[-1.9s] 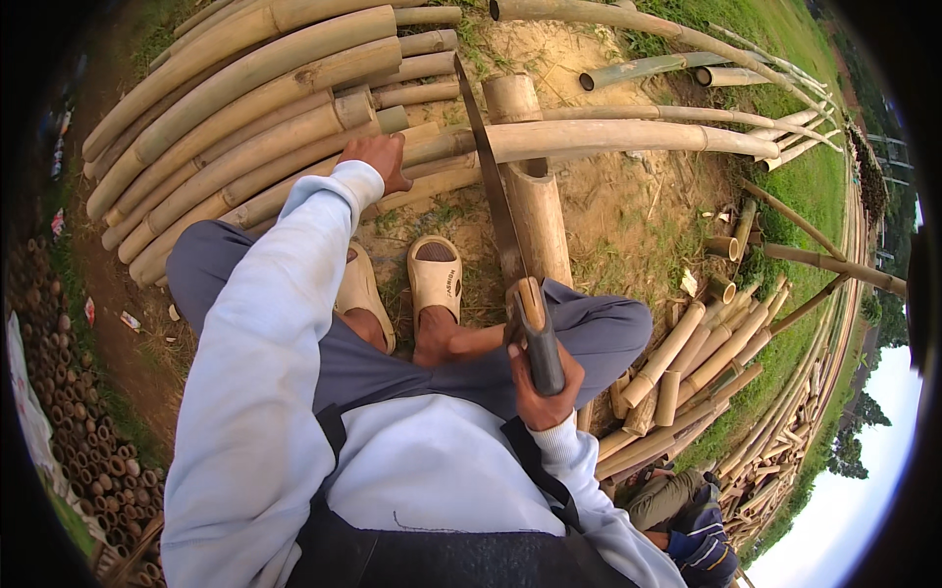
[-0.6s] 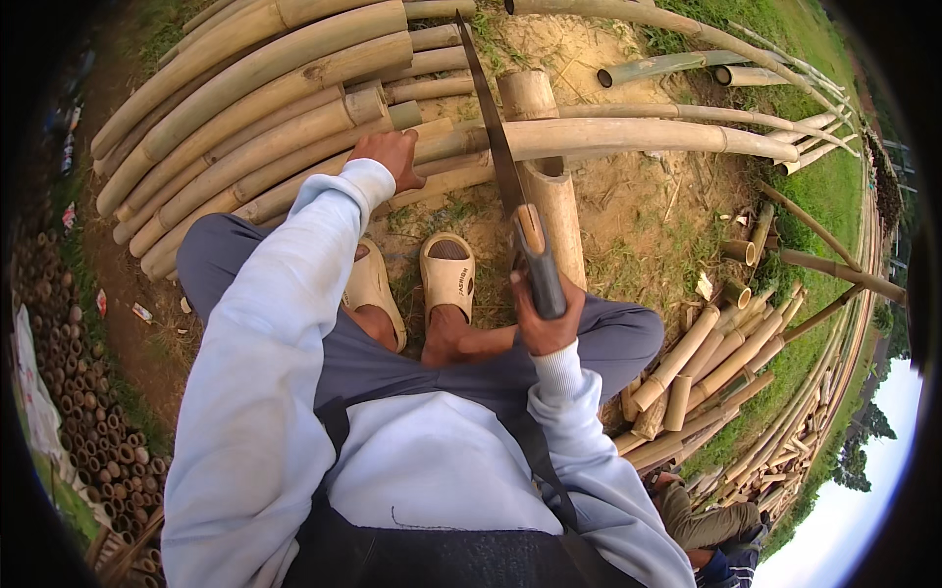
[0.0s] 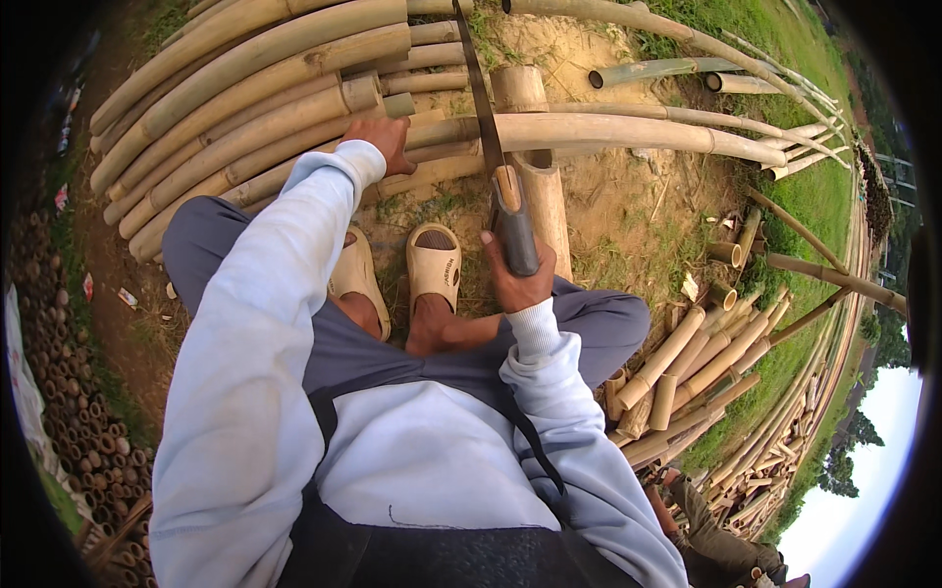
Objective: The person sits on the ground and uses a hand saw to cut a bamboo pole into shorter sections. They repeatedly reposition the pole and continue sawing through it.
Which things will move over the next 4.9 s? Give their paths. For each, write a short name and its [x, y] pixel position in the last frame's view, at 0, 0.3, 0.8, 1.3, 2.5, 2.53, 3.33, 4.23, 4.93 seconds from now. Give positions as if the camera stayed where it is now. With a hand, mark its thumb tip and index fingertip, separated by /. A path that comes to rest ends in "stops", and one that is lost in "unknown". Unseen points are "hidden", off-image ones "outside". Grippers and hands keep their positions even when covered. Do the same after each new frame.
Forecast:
hand saw: [493, 150] [501, 223] [513, 263] [513, 276] [502, 208] [501, 180] [499, 205] [478, 120] [485, 131]
long thick bamboo pole: [571, 129] [555, 126] [555, 123] [556, 126] [565, 129] [571, 132] [569, 124] [606, 128] [585, 127]
right hand: [486, 244]/[497, 248] [502, 316]/[507, 302] [517, 366]/[521, 341] [514, 376]/[518, 359] [507, 307]/[514, 308] [502, 280]/[510, 284] [493, 306]/[502, 299] [475, 211]/[489, 217] [482, 216]/[491, 217]

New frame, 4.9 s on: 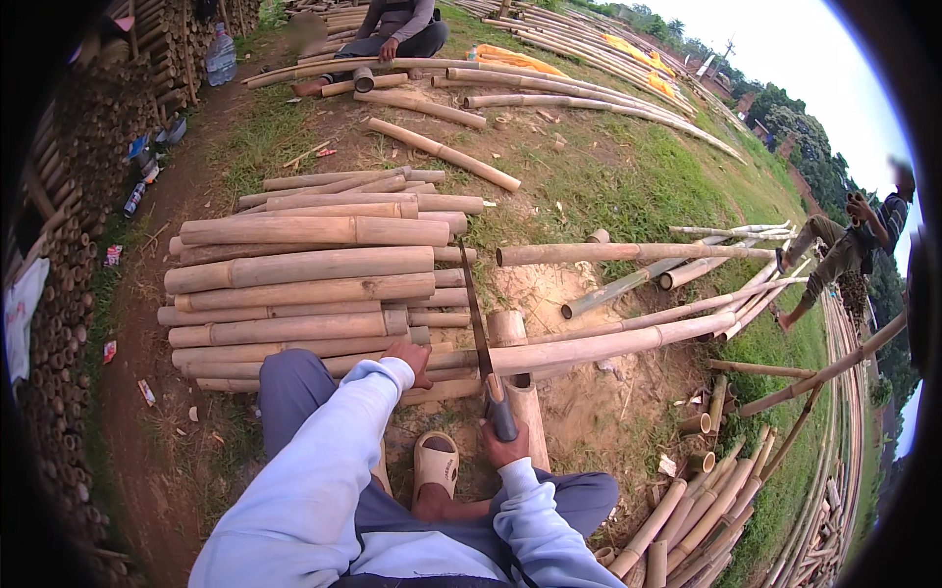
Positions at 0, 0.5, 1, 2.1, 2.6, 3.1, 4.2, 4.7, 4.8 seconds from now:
hand saw: [484, 360] [486, 362] [483, 356] [481, 367] [485, 358] [490, 372] [502, 462] [502, 464] [501, 448]
long thick bamboo pole: [552, 353] [546, 356] [546, 355] [542, 362] [542, 362] [527, 354] stops
thin bamboo measuring stick: [341, 366] [341, 368] [337, 367] [335, 378] [346, 407] [419, 406] stops
left hand: [430, 387]/[421, 357] [429, 388]/[422, 359] [429, 386]/[420, 358] [427, 386]/[423, 354] [425, 428]/[420, 398] [463, 365]/[447, 359] [441, 384]/[434, 359] stops
right hand: [480, 423]/[487, 425] [483, 424]/[488, 425] [481, 422]/[488, 422] [479, 423]/[484, 425] [483, 420]/[489, 426] [489, 440]/[495, 439] [502, 536]/[508, 519] [503, 531]/[507, 520] [505, 520]/[507, 509]

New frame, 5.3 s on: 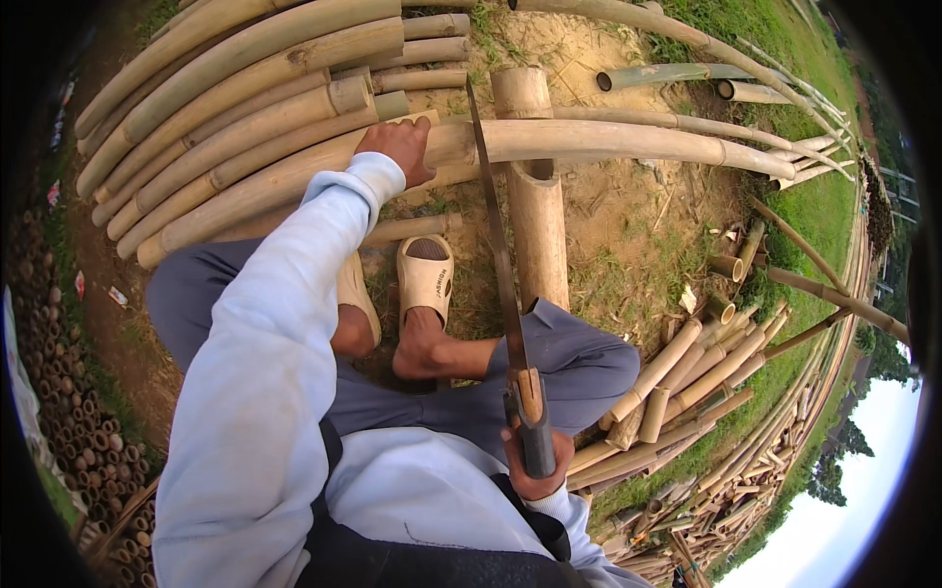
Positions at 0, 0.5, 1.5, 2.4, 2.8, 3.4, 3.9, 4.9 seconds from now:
hand saw: [511, 318] [514, 323] [511, 302] [504, 253] [497, 147] [492, 155] [499, 152] [511, 286]
right hand: [507, 424]/[510, 416] [511, 421]/[513, 407] [506, 412]/[511, 402] [495, 362]/[505, 348] [488, 246]/[498, 249] [479, 255]/[487, 256] [487, 254]/[497, 255] [508, 381]/[514, 366]

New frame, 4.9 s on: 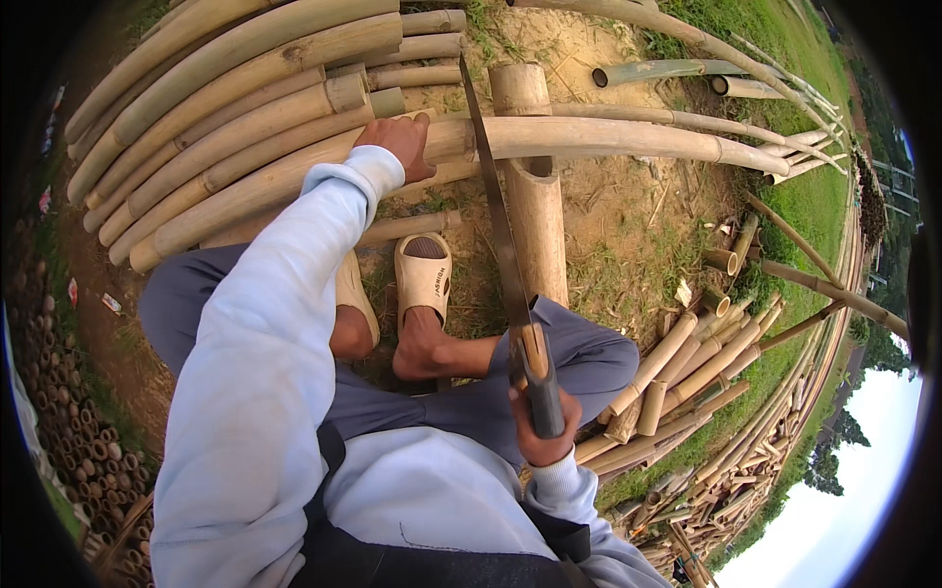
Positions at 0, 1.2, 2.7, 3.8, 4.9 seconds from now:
hand saw: [512, 282] [505, 211] [514, 300] [511, 277] [510, 264]
right hand: [512, 377]/[517, 362] [508, 311]/[517, 302] [515, 409]/[524, 386] [510, 387]/[517, 367] [510, 371]/[517, 350]

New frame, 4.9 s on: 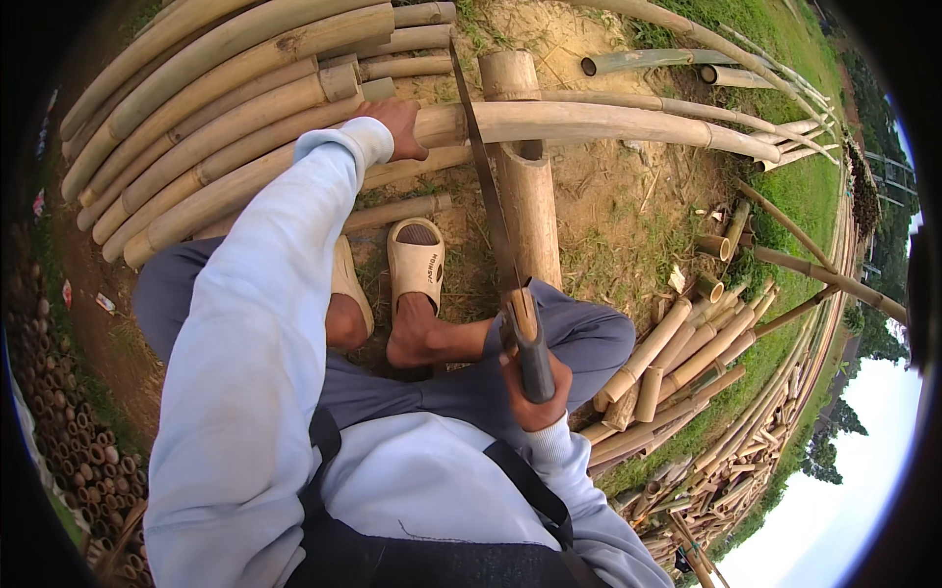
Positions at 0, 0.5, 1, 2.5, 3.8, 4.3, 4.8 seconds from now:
hand saw: [502, 250] [486, 182] [479, 139] [493, 193] [492, 217] [481, 128] [487, 141]
right hand: [504, 357]/[511, 336] [487, 288]/[493, 275] [478, 256]/[488, 254] [499, 293]/[505, 286] [491, 314]/[501, 299] [482, 232]/[490, 224] [488, 247]/[500, 244]

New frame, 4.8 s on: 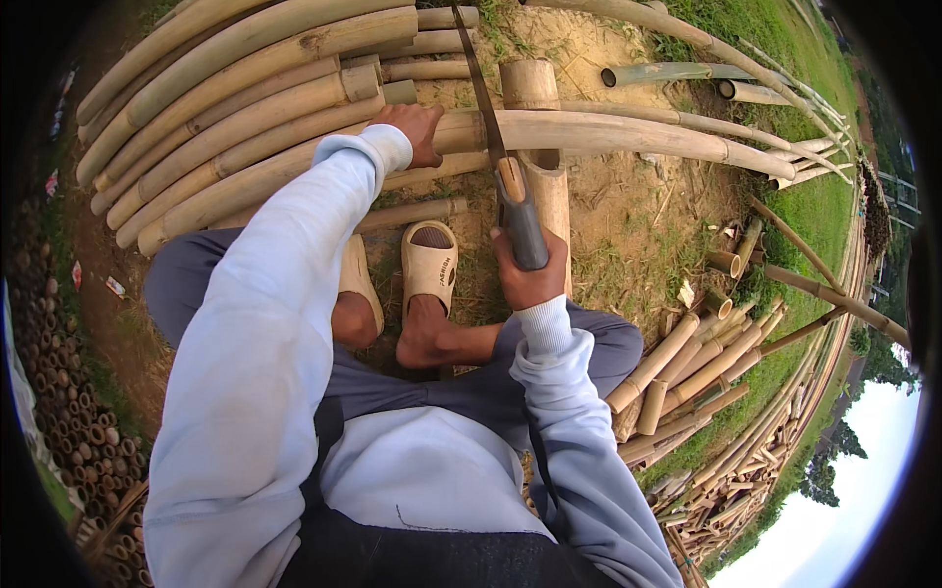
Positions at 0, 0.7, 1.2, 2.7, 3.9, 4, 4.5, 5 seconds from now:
hand saw: [496, 144] [500, 209] [492, 152] [499, 175] [490, 151] [484, 154] [497, 180] [497, 148]
right hand: [496, 249]/[508, 246] [505, 319]/[514, 307] [493, 252]/[503, 253] [503, 279]/[510, 279] [490, 241]/[496, 234] [485, 237]/[492, 229] [497, 280]/[506, 273] [496, 250]/[506, 248]

